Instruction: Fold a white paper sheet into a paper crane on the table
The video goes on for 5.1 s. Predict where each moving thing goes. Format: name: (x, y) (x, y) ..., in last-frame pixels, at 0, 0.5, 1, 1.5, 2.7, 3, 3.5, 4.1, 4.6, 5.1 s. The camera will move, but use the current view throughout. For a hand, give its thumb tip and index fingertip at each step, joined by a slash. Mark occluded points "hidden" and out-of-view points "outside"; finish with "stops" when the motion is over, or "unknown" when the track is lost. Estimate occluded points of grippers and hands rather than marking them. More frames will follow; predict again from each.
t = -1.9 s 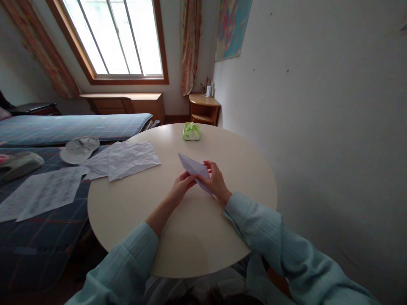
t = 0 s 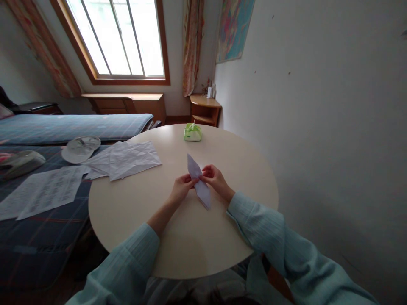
folded white origami paper: (198, 180) (201, 189) (200, 187) (194, 178) (190, 170) (193, 170) (195, 173) (198, 177) stops
left hand: (200, 179)/(199, 176) (204, 187)/(204, 184) (203, 185)/(202, 182) (196, 176)/(194, 175) (195, 174)/(194, 173) (198, 177)/(198, 173) (197, 178)/(197, 174) (198, 177)/(198, 173) (195, 177)/(194, 175) (195, 175)/(194, 175)
right hand: (199, 177)/(204, 171) (201, 173)/(207, 182) (201, 171)/(205, 180) (196, 177)/(202, 181) (193, 183)/(193, 178) (196, 179)/(196, 177) (202, 173)/(199, 175) (200, 175)/(201, 171) (198, 178)/(199, 178) (199, 175)/(201, 175)

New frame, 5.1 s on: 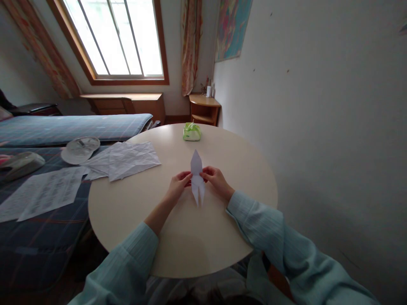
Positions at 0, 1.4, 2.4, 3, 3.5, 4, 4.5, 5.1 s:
folded white origami paper: (197, 176) (198, 176) (198, 164) (193, 163) (193, 162) (194, 165) (190, 171) (196, 166)
right hand: (199, 174)/(201, 174) (197, 177)/(199, 173) (204, 172)/(200, 170) (200, 173)/(202, 171) (198, 175)/(200, 173) (198, 175)/(202, 174) (195, 182)/(196, 177) (198, 173)/(202, 176)

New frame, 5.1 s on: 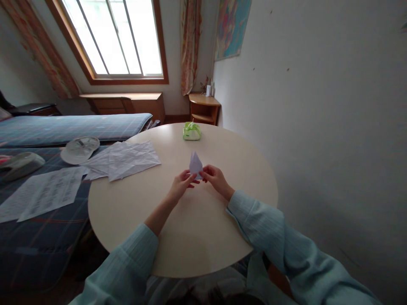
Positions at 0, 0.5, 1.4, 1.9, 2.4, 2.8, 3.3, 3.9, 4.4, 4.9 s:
left hand: (197, 174)/(196, 174) (192, 170)/(191, 171) (198, 175)/(197, 176) (196, 178)/(196, 177) (198, 178)/(200, 176) (199, 179)/(198, 176) (197, 175)/(196, 178) (196, 174)/(194, 171) (192, 172)/(190, 165) (192, 172)/(185, 157)
right hand: (198, 173)/(201, 175) (197, 173)/(199, 179) (199, 176)/(205, 183) (199, 179)/(202, 183) (197, 176)/(205, 181) (199, 174)/(203, 181) (201, 174)/(203, 180) (200, 175)/(201, 180) (197, 181)/(199, 186) (197, 181)/(198, 187)

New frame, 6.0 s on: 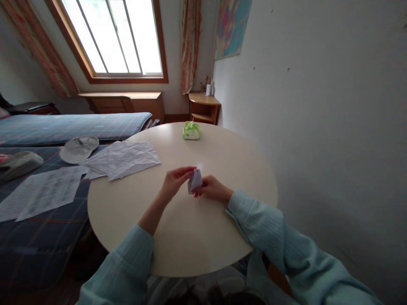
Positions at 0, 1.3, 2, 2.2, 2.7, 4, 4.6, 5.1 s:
folded white origami paper: (195, 180) (198, 195) stops
left hand: (193, 173)/(194, 169) (190, 177)/(191, 179) stops
right hand: (192, 192)/(192, 192) (203, 210)/(202, 212) stops

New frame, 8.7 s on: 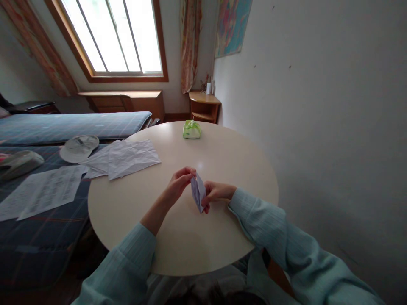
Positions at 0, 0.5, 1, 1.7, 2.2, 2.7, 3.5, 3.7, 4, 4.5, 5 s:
folded white origami paper: (198, 192) (198, 192) (198, 192) (198, 192) (199, 192) (198, 192) (199, 172) stops
right hand: (202, 207)/(201, 208) (202, 207)/(201, 208) (202, 207)/(201, 209) (202, 206)/(201, 208) (203, 206)/(200, 208) (202, 206)/(200, 208) (194, 183)/(194, 183) stops

